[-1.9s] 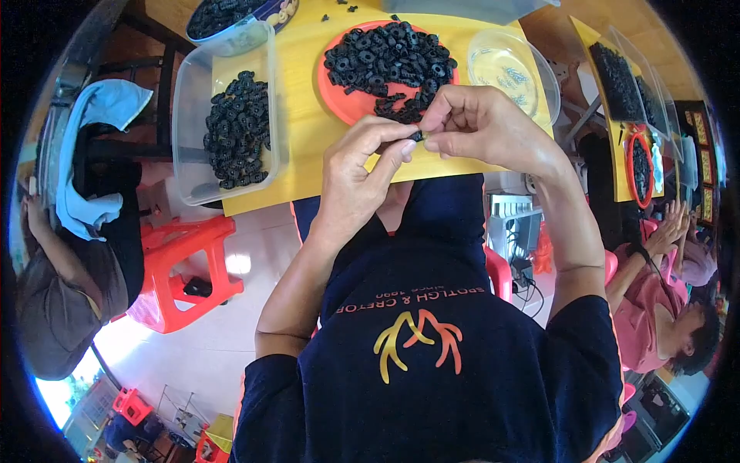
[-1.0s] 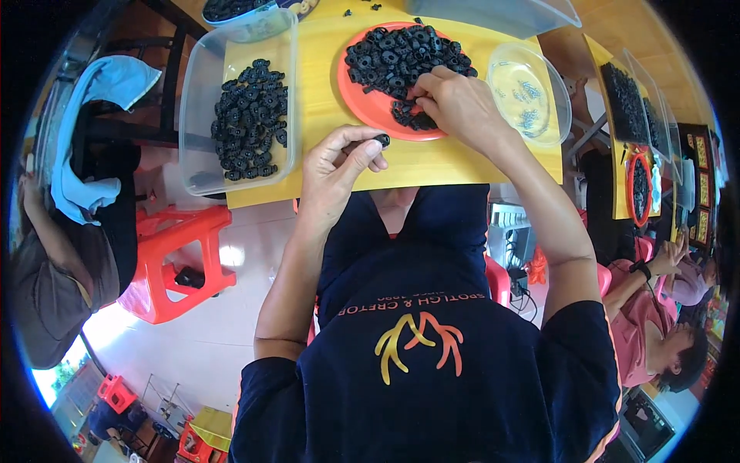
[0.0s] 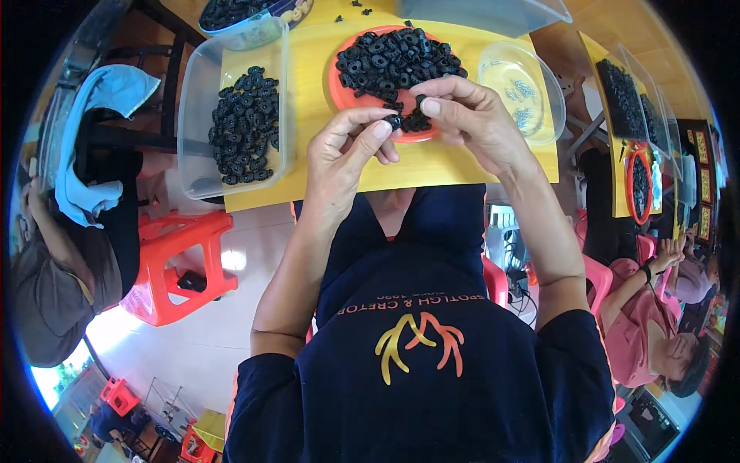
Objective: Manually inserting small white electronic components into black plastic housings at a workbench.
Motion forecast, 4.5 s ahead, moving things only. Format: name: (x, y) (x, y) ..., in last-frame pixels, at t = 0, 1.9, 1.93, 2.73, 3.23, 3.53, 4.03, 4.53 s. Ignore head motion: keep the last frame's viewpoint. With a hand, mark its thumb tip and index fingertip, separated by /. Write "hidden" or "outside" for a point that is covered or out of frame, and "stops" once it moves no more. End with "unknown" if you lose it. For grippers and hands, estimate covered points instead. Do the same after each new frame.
black oval plastic housing: (392, 122) (428, 145) (427, 143) (413, 122) stops
small black plastic insert: (421, 102) (442, 140) (441, 138) (421, 117) (422, 113) (428, 118) (427, 118) hidden
left hand: (384, 126)/(391, 115) (425, 154)/(427, 136) (424, 153)/(426, 135) (408, 127)/(411, 119) stops
right hand: (426, 108)/(414, 99) (449, 147)/(451, 144) (448, 146)/(452, 144) (425, 121)/(433, 121) (427, 120)/(430, 120) (433, 123)/(436, 119) (434, 126)/(443, 123) (427, 122)/(434, 120)

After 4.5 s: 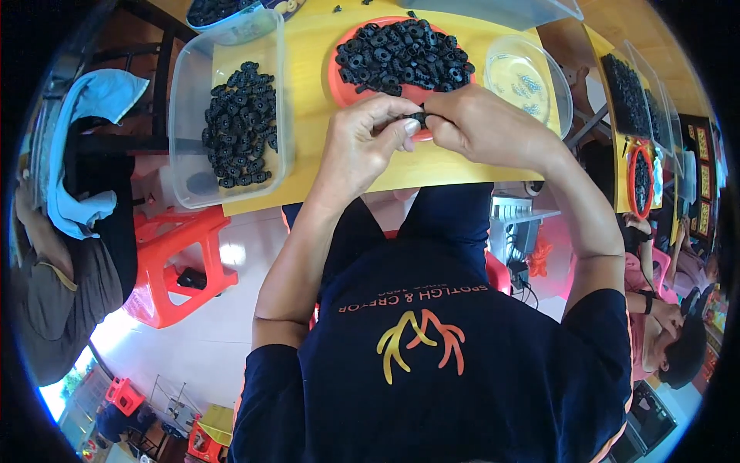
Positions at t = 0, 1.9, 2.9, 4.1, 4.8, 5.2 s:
black oval plastic housing: hidden hidden hidden (403, 105) (421, 122) (403, 130)
left hand: (409, 125)/(415, 116) (398, 136)/(397, 112) (386, 149)/(389, 132) (395, 122)/(394, 100) (410, 134)/(422, 112) (403, 141)/(404, 123)
right hand: (432, 123)/(439, 119) (442, 112)/(416, 137) (413, 103)/(412, 95) (414, 108)/(402, 105) (429, 132)/(431, 122) (497, 95)/(493, 91)

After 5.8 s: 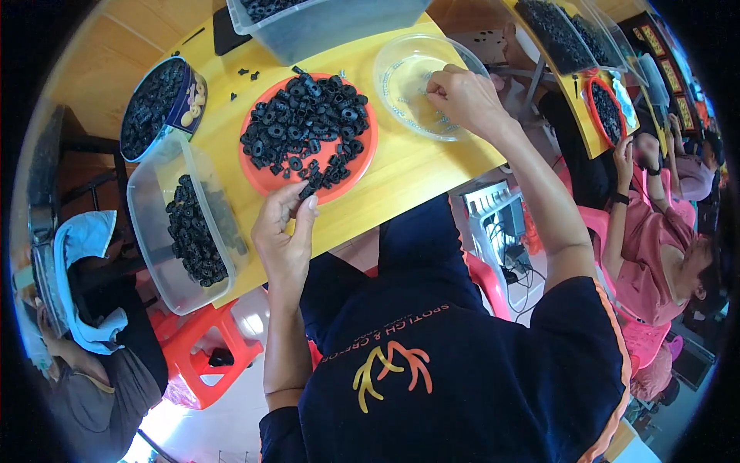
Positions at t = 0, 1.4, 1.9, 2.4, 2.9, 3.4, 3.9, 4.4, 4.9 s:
black oval plastic housing: (308, 191) (351, 233) (310, 218) (299, 213) (288, 200) (298, 190) (300, 195) (305, 195) (307, 186)
small black plastic insert: hidden hidden hidden hidden (300, 163) (310, 170) (304, 186) (310, 187) (308, 178)
left hand: (309, 200)/(302, 187) (353, 240)/(354, 226) (312, 226)/(310, 213) (302, 221)/(299, 209) (293, 209)/(287, 195) (301, 200)/(294, 185) (303, 203)/(299, 188) (306, 205)/(305, 192) (305, 195)/(307, 183)
right hand: (438, 94)/(438, 87) (359, 237)/(360, 216) (314, 167)/(309, 160) (310, 168)/(305, 162) (305, 165)/(290, 158) (315, 165)/(301, 164) (308, 183)/(303, 177) (315, 187)/(316, 183) (310, 179)/(314, 174)

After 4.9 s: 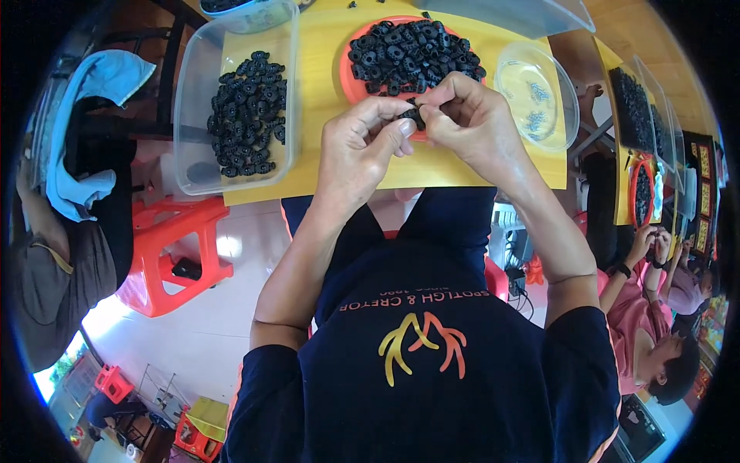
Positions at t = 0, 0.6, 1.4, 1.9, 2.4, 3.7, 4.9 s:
black oval plastic housing: (412, 116) (416, 127) (423, 133) (420, 127) (423, 128) hidden hidden
small black plastic insert: (419, 109) (426, 122) (433, 129) (430, 123) (436, 124) hidden hidden
left hand: (406, 123)/(411, 113) (412, 133)/(417, 122) (418, 143)/(426, 134) (415, 131)/(423, 124) (417, 132)/(423, 123) (430, 157)/(431, 133) (398, 109)/(398, 98)
right hand: (422, 110)/(425, 108) (435, 130)/(444, 125) (445, 137)/(466, 138) (436, 134)/(447, 130) (453, 111)/(440, 142) (444, 129)/(428, 148) (428, 99)/(425, 95)

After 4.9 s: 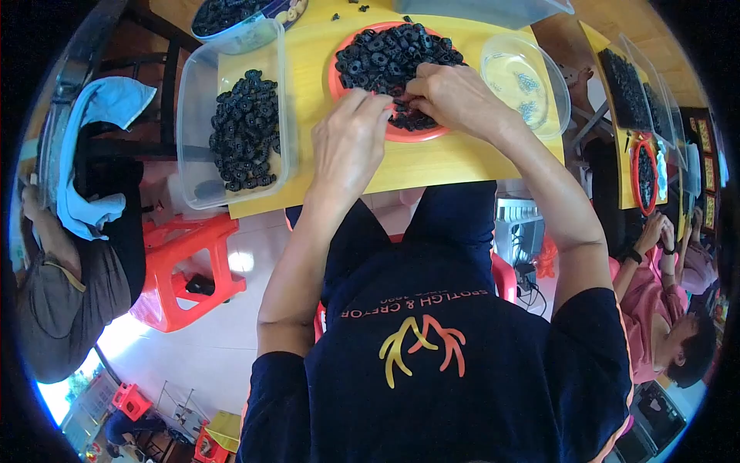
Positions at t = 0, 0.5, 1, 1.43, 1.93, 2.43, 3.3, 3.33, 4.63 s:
black oval plastic housing: hidden hidden hidden (427, 101) (430, 103) (423, 107) (418, 169) (415, 167) (388, 120)
small silvery spring: hidden hidden (466, 86) (462, 97) (454, 104) (445, 102) (424, 170) (420, 168) hidden
left hand: (387, 113)/(387, 103) (393, 111)/(386, 106) (404, 94)/(402, 85) (424, 106)/(424, 97) (424, 109)/(432, 91) (422, 115)/(418, 102) (411, 177)/(417, 165) (408, 178)/(414, 166) (390, 131)/(388, 117)
right hand: (417, 101)/(415, 97) (425, 103)/(426, 94) (473, 93)/(471, 86) (471, 104)/(465, 95) (468, 111)/(458, 101) (460, 109)/(450, 98) (432, 157)/(435, 154) (432, 150)/(435, 148) (418, 100)/(399, 98)

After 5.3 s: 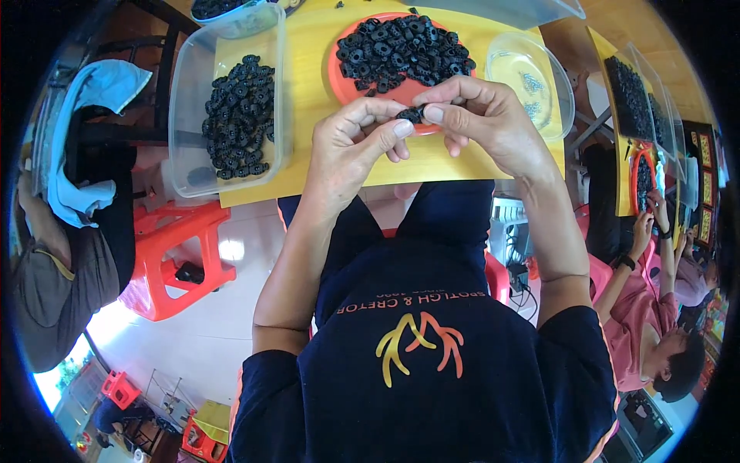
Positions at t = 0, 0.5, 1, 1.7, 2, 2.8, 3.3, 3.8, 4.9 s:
black oval plastic housing: (408, 116) (410, 122) (417, 123) (410, 116) (414, 121) (418, 133) (344, 111) hidden hidden
left hand: (406, 124)/(405, 113) (407, 129)/(411, 119) (417, 129)/(418, 121) (409, 122)/(411, 117) (409, 130)/(411, 115) (417, 143)/(418, 120) (337, 125)/(334, 96) (297, 136)/(298, 112) (406, 121)/(407, 105)
right hand: (431, 113)/(418, 106) (430, 117)/(416, 111) (434, 121)/(433, 120) (425, 114)/(427, 118) (430, 117)/(416, 126) (440, 119)/(421, 133) (436, 107)/(417, 120) (401, 90)/(390, 81) (429, 119)/(421, 112)

